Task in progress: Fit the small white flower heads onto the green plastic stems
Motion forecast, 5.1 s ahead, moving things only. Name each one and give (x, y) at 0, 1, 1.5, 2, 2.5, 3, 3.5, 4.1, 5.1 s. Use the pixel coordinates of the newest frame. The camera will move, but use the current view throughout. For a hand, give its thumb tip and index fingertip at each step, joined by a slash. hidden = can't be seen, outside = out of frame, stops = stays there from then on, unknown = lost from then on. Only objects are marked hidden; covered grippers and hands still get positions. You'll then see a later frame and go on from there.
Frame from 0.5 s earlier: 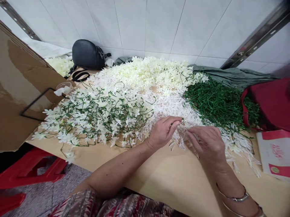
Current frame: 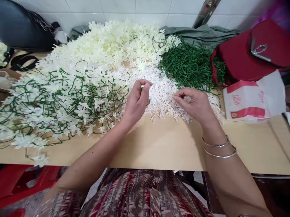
green forked plastic stem: (147, 100) (145, 126) (148, 125) (149, 122) (139, 114) stops
small white flower head: hidden hidden (159, 113) (179, 95) (178, 94) (172, 98) (173, 99) stops
left hand: (149, 85)/(152, 88) (143, 116)/(145, 120) (150, 114)/(151, 113) (158, 124)/(159, 118) (174, 113)/(172, 113) (172, 99)/(171, 98) (171, 101)/(173, 98) (170, 102)/(173, 98) (147, 109)/(146, 107)
right hand: (174, 97)/(174, 100) (162, 107)/(161, 111) (163, 111)/(160, 112) (180, 96)/(178, 97) (181, 96)/(178, 97) (174, 100)/(173, 103) (171, 101)/(173, 104) (172, 102)/(175, 104) (175, 101)/(177, 102)

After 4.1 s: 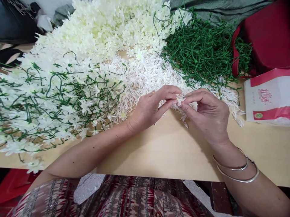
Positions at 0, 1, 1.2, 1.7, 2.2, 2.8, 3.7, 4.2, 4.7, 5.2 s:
green forked plastic stem: (138, 115) (138, 115) (141, 125) (155, 124) (155, 128) (155, 128) (155, 128) (145, 119) (150, 134) (147, 132)
small white flower head: (179, 101) (181, 101) (177, 105) (169, 113) (166, 116) (163, 116) (165, 115) (157, 102) (162, 130) (161, 133)
left hand: (176, 103)/(180, 98) (146, 110)/(145, 108) (141, 114)/(141, 114) (162, 115)/(161, 115) (163, 117)/(161, 117) (161, 117)/(161, 119) (161, 115)/(162, 116) (158, 105)/(155, 105) (157, 126)/(158, 128) (162, 113)/(165, 111)
right hand: (177, 102)/(182, 105) (182, 101)/(184, 102) (178, 103)/(179, 105) (169, 111)/(169, 111) (166, 114)/(167, 115) (161, 116)/(165, 116) (162, 115)/(166, 115) (158, 126)/(155, 125) (175, 102)/(174, 103) (170, 107)/(172, 109)

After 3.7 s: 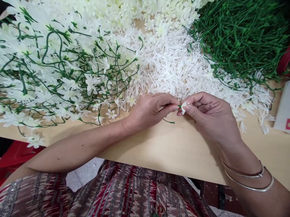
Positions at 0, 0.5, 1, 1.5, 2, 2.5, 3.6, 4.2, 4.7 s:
green forked plastic stem: (167, 120) (162, 108) (159, 126) (158, 123) stops
small white flower head: (184, 107) (182, 88) (174, 124) (172, 126) stops
small white flower head: hidden hidden hidden hidden (201, 83) (219, 75) (225, 83) (223, 85) (225, 87)
left hand: (176, 106)/(177, 107) (181, 92)/(174, 93) (169, 118)/(169, 120) (180, 103)/(182, 102) (205, 71)/(206, 74) (221, 72)/(212, 75) (222, 85)/(221, 84) (221, 91)/(217, 89) (232, 95)/(213, 89)
right hand: (179, 107)/(183, 107) (170, 118)/(167, 117) (195, 94)/(193, 95) (188, 99)/(189, 102) (205, 89)/(203, 91) (225, 82)/(223, 83) (225, 84)/(228, 86) (216, 89)/(223, 75) (221, 86)/(225, 86)

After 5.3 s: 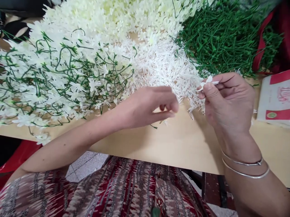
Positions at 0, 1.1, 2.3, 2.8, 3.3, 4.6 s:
green forked plastic stem: (154, 127) (168, 129) (154, 117) (153, 120) (152, 120) (149, 117)
small white flower head: (165, 122) (175, 136) (164, 120) (162, 123) (164, 122) (162, 119)
small white flower head: (208, 83) (190, 89) (169, 109) (164, 110) (165, 108) (164, 104)
left hand: (174, 113)/(174, 115) (165, 136)/(162, 133) (163, 108)/(161, 108) (165, 111)/(160, 112) (163, 109)/(162, 109) (157, 108)/(154, 107)
right hand: (200, 84)/(208, 83) (184, 91)/(190, 90) (165, 109)/(168, 109) (163, 110)/(165, 112) (162, 108)/(165, 109) (166, 109)/(168, 105)

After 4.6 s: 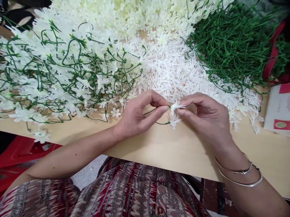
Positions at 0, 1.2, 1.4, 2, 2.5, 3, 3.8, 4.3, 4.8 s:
green forked plastic stem: (159, 119) (158, 132) stops
small white flower head: (174, 122) (170, 143) stops
small white flower head: (175, 107) (173, 132) stops
small white flower head: hidden hidden hidden hidden (185, 65) (188, 79) (192, 84) (194, 95) (196, 96)
left hand: (170, 111)/(165, 109) (167, 119)/(176, 115) (180, 96)/(185, 91) (174, 69)/(178, 66) (183, 69)/(183, 64) (191, 81)/(184, 78) (198, 84)/(185, 84) (200, 93)/(194, 93) (201, 96)/(199, 94)
right hand: (175, 112)/(178, 108) (197, 92)/(192, 90) (202, 91)/(193, 87) (195, 93)/(192, 93) (197, 94)/(193, 96) (197, 94)/(198, 91) (199, 95)/(198, 90) (193, 96)/(205, 94) (193, 96)/(207, 87)

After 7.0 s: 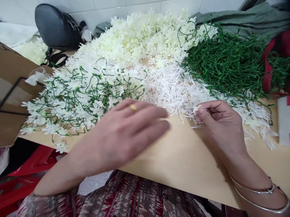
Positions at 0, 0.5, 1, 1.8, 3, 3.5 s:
small white flower head: (196, 110) (194, 110) (189, 111) (183, 112) (201, 106) (186, 129)
green forked plastic stem: hidden hidden hidden hidden (172, 118) (181, 116)
right hand: (195, 109)/(199, 108) (194, 108)/(196, 109) (192, 108)/(191, 111) (185, 111)/(185, 113) (198, 105)/(204, 106) (187, 126)/(190, 128)

